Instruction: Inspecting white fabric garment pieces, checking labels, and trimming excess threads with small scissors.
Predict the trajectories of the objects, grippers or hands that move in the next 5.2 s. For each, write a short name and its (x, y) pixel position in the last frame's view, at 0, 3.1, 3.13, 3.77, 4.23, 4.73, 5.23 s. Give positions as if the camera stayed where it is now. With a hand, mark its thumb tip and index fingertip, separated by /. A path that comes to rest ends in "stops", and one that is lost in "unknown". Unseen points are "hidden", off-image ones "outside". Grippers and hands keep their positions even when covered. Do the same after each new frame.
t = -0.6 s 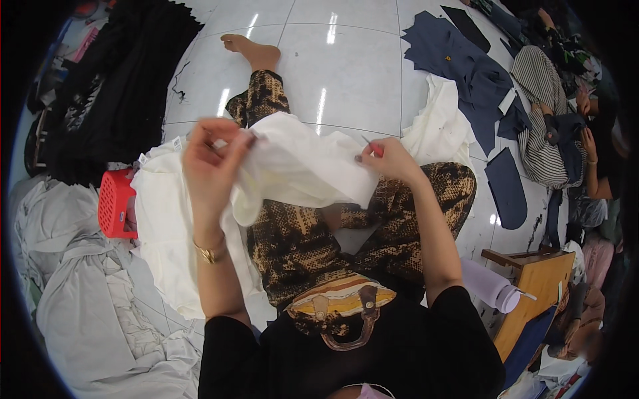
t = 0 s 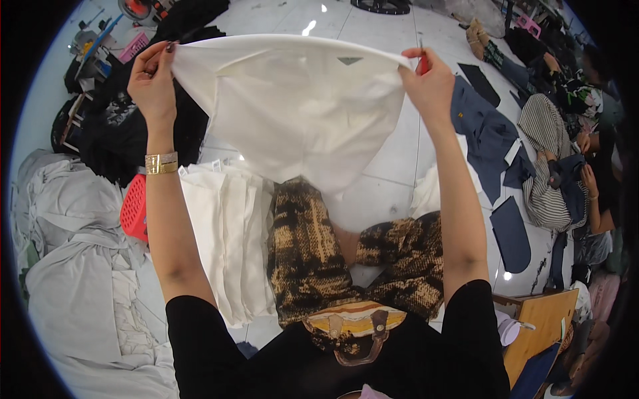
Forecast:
white garment with triangle logo: (300, 105) (210, 228) stops
white fabric garment piece: (427, 192) (427, 192) (427, 192) (515, 183) (395, 90) (320, 182) (322, 170)
small red thread snips: (423, 62) (361, 150) (386, 152) hidden hidden (405, 190) (368, 196)
left hand: (171, 48)/(168, 43) (251, 320)/(218, 317) (256, 319)/(220, 316) (419, 172)/(419, 131) (263, 82)/(262, 66) (289, 260)/(285, 245) (294, 208)/(293, 203)
right hand: (400, 73)/(407, 63) (341, 165)/(351, 157) (369, 167)/(382, 161) (551, 153)/(549, 141) (530, 94)/(525, 90) (392, 191)/(394, 187) (355, 199)/(358, 192)

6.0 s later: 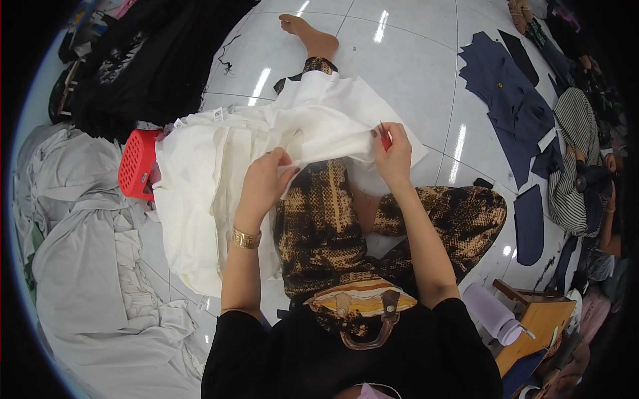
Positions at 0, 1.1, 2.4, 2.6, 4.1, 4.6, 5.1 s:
white fabric garment piece: (334, 122) (349, 128) (356, 122) (345, 76) (329, 109) (337, 164) (332, 150)
small red thread snips: (385, 140) (363, 195) (369, 139) (493, 48) hidden hidden (468, 173)
left hand: (292, 166)/(286, 158) (338, 193)/(355, 165) (319, 169)/(337, 131) (216, 70)/(227, 55) (390, 165)/(326, 125) (353, 183)/(345, 163) (276, 168)/(276, 152)
right hand: (375, 138)/(379, 132) (357, 179)/(349, 199) (355, 140)/(364, 133) (459, 34)/(461, 34) unknown

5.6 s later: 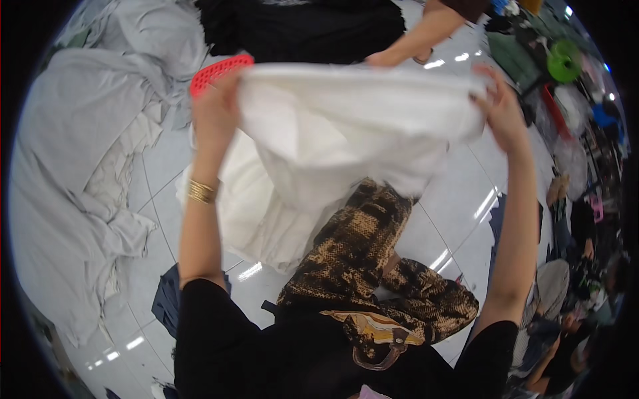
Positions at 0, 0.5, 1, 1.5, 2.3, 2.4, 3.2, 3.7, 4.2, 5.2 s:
white fabric garment piece: (349, 125) (222, 146) (274, 168) (306, 176) hidden hidden hidden hidden hidden hidden
black and white fabric tie with tag: hidden hidden hidden hidden (446, 310) (445, 301) (561, 269) (524, 190) (439, 180) (439, 180)
stack of white garments: (265, 214) (265, 214) (265, 214) (265, 214) (265, 214) (265, 214) (265, 214) (265, 214) (265, 214) (295, 180)
left hand: (234, 86)/(240, 71) (174, 229)/(167, 202) (223, 187)/(230, 184) (227, 173)/(227, 166) (287, 196)/(294, 162) (292, 186)/(297, 157) (579, 283)/(571, 282) (477, 126)/(460, 114) (381, 147)/(385, 126) unknown
right hand: (471, 96)/(473, 68) (329, 92)/(323, 68) (285, 127)/(312, 106) (349, 155)/(360, 142) (464, 313)/(468, 313) (462, 312)/(466, 312) unknown

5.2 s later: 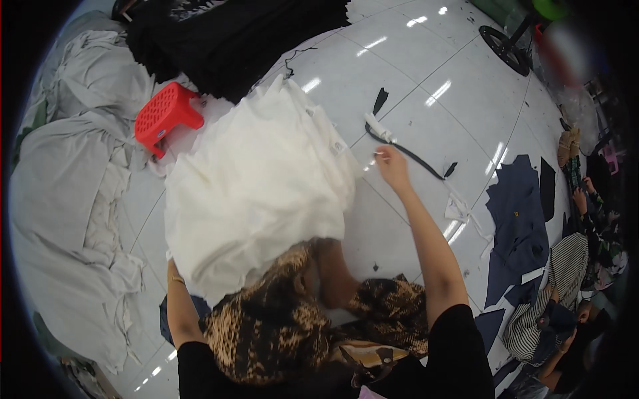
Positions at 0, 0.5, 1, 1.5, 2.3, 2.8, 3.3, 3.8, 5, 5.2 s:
stack of white garments: (259, 194) (259, 192) (266, 188) (273, 164) (442, 175) (448, 179) (434, 180) (432, 193) (442, 212) (444, 212)
right hand: (377, 156)/(378, 151) (322, 149)/(325, 152) (319, 152)/(317, 149) (319, 174)/(314, 158) (453, 219)/(456, 203) (500, 219)/(504, 209) (429, 157)/(433, 153) (435, 158)/(433, 139) (432, 148)/(441, 151) (437, 150)/(444, 152)

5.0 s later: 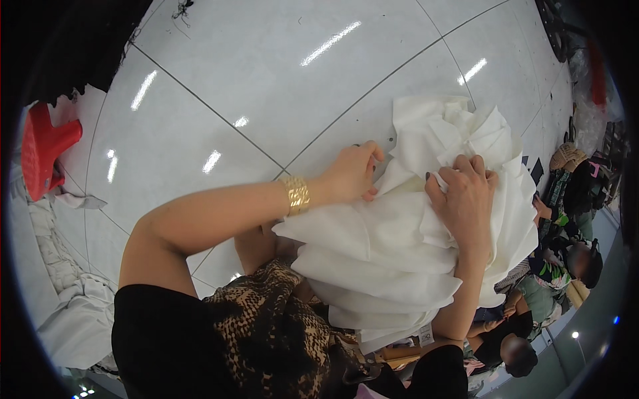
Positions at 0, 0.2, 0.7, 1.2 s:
stack of white garments: (414, 219) (418, 219) (425, 229) (422, 234)
left hand: (374, 169)/(383, 163) (389, 169)/(393, 168) (414, 207)/(417, 205) (408, 173)/(408, 164)
right hand: (436, 180)/(445, 185) (440, 183)/(448, 187) (444, 189)/(444, 182) (457, 209)/(460, 204)

